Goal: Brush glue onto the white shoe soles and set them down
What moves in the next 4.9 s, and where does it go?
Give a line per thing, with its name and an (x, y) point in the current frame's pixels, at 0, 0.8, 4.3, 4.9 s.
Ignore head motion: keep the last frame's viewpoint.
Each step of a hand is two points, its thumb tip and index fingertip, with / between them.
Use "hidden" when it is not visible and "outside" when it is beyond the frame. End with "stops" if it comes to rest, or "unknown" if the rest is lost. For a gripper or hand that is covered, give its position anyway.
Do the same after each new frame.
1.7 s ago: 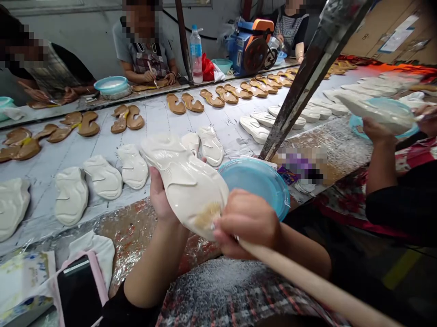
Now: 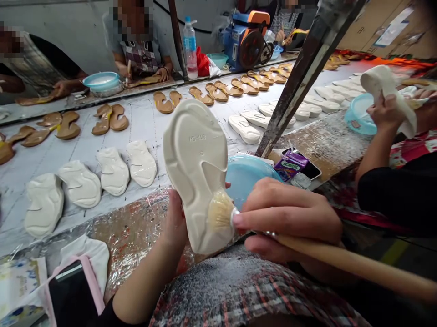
wooden-handled glue brush: (321, 252) (314, 307) (265, 295) (271, 269)
white shoe sole: (198, 177) (178, 177) (119, 151) (145, 180)
left hand: (168, 187)/(214, 180) (142, 182)/(205, 173) (133, 179)/(138, 155) (98, 182)/(120, 144)
right hand: (246, 236)/(235, 225) (250, 279)/(240, 267) (206, 269)/(213, 251) (225, 221)/(224, 220)

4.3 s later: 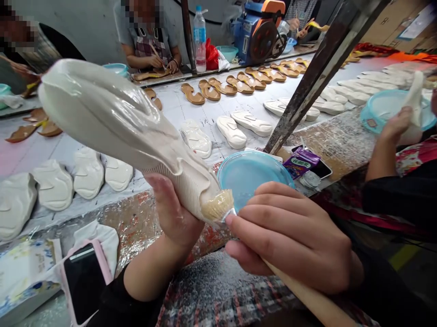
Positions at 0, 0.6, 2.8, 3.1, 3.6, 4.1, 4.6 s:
wooden-handled glue brush: (287, 277) (286, 257) (303, 204) (295, 194) (337, 202) (325, 264) (351, 285)
white shoe sole: (137, 136) (158, 168) (136, 155) stops
white shoe sole: (231, 132) (231, 132) (216, 130) (220, 131) (197, 160) (205, 158) (194, 165)
left hand: (150, 164)/(154, 142) (116, 166)/(136, 130) (227, 138)/(219, 136) (219, 126)/(224, 125) (168, 162)/(213, 159) (167, 180)/(214, 163) (156, 162)/(217, 158)
right hand: (226, 251)/(230, 235) (239, 210)/(237, 209) (254, 192)/(253, 191) (252, 187)/(257, 200) (256, 201)/(259, 209) (233, 231)/(236, 229) (263, 250)/(260, 245)

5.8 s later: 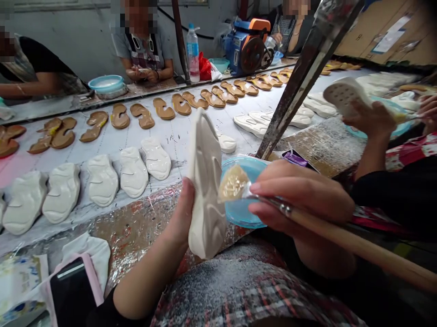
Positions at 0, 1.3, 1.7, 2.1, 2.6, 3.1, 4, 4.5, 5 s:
wooden-handled glue brush: (328, 233) (276, 195) (260, 265) (261, 276) (263, 265) (326, 225) (283, 266) (305, 211) (292, 202)
white shoe sole: (207, 184) (157, 196) (160, 168) (155, 172) (149, 177) (178, 174) (187, 187) (164, 177) (141, 168)
white shoe sole: (225, 142) (225, 142) (225, 142) (225, 142) (225, 142) (225, 142) (225, 142) (225, 142) (208, 150)
left hand: (182, 172)/(216, 171) (135, 163)/(177, 156) (136, 163)/(179, 145) unknown
right hand: (247, 209)/(251, 201) (240, 196)/(252, 211) (206, 248)/(215, 227) (209, 249)/(218, 235) (220, 219)/(219, 220) (232, 210)/(236, 212) (217, 228)/(226, 232) (246, 197)/(248, 202) (246, 195)/(253, 206)

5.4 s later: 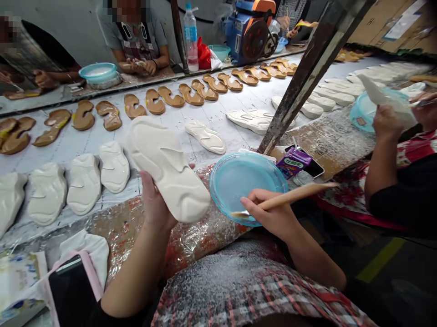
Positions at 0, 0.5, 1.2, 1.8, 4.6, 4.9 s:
wooden-handled glue brush: (285, 198) (331, 278) (349, 276) (304, 326) (267, 295) (268, 283)
white shoe sole: (168, 169) (203, 169) hidden hidden (67, 165) (131, 193)
left hand: (138, 165)/(181, 157) (166, 191)/(195, 179) (130, 171)/(202, 164) (141, 160)/(190, 150) (112, 185)/(103, 156) (103, 181)/(129, 133)
right hand: (242, 196)/(254, 211) (214, 236)/(214, 233) (251, 267)/(249, 255) (212, 281)/(237, 269) (215, 254)/(219, 246) (225, 235)/(220, 232)

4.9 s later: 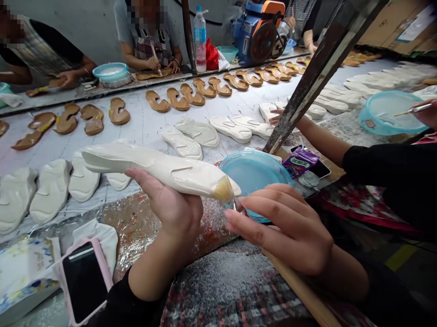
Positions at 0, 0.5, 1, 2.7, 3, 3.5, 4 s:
wooden-handled glue brush: (277, 262) (349, 236) (359, 286) (328, 199) (290, 192) (338, 201) (310, 266)
white shoe sole: (161, 170) (180, 167) (183, 179) (134, 155) stops
white shoe sole: (231, 129) (231, 129) (231, 129) hidden (203, 137) (199, 171) (198, 162)
left hand: (126, 167)/(150, 125) (137, 155)/(187, 134) (143, 153)/(186, 138) unknown
right hand: (235, 220)/(231, 217) (245, 211)/(244, 209) (278, 266)/(257, 250) (269, 186)/(268, 197) (250, 188)/(256, 200) (254, 200)/(257, 208) (236, 235)/(235, 226)

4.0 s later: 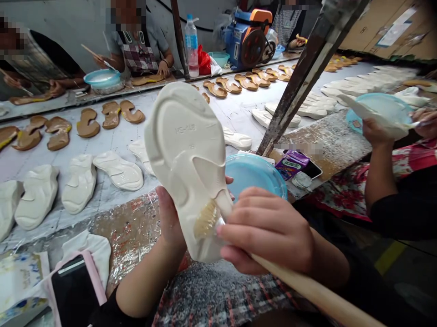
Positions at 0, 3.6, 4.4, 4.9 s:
wooden-handled glue brush: (294, 277) (263, 279) (326, 225) (325, 275)
white shoe sole: (188, 171) (119, 139) (174, 173) (171, 182)
left hand: (157, 186)/(207, 173) (149, 169)/(139, 148) (128, 161)/(178, 143) (130, 162)/(174, 147)
right hand: (222, 246)/(223, 236) (217, 246)/(219, 239) (236, 212)/(235, 209) (254, 253)/(243, 242)

